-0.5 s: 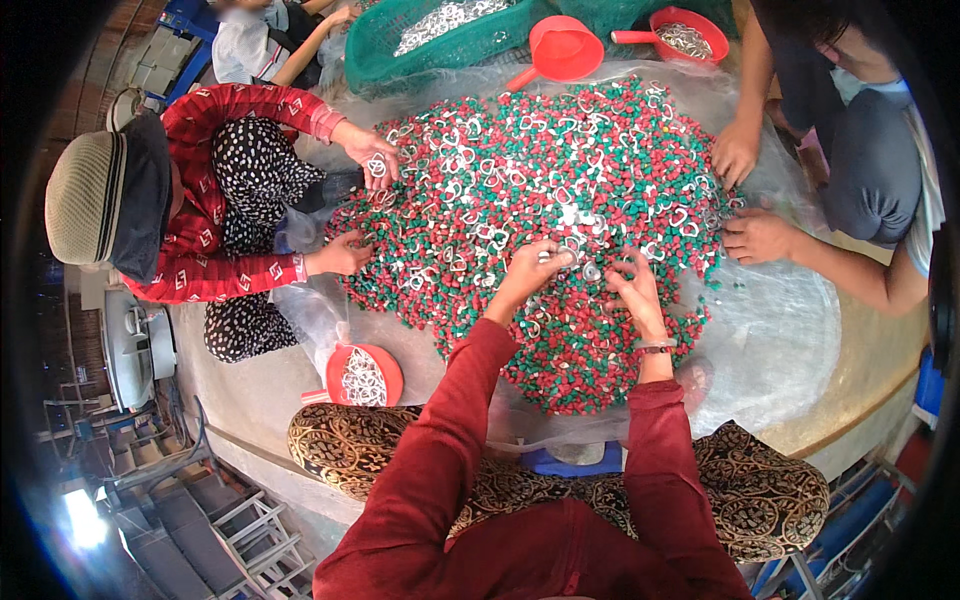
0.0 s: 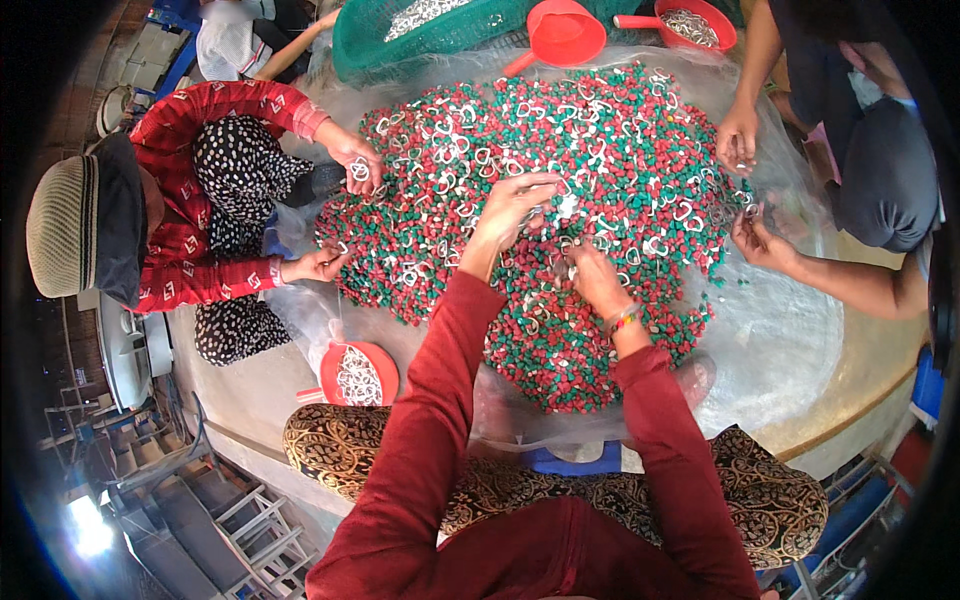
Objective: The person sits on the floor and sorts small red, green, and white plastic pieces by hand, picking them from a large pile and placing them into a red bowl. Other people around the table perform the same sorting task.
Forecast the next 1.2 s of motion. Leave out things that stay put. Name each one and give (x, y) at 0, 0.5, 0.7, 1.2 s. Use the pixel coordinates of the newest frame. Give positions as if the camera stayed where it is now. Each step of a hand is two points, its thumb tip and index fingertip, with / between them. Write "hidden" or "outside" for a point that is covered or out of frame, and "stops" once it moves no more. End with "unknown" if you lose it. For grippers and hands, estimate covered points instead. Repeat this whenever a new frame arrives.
bunch of white plastic rings: (561, 201) (559, 214) (559, 269) (554, 274)
left hand: (553, 190)/(558, 181) (563, 222)/(553, 214) (554, 269)/(551, 261) (548, 275)/(536, 271)
right hand: (582, 265)/(572, 254) (656, 287)/(649, 270) (618, 278)/(630, 274) (636, 282)/(634, 270)

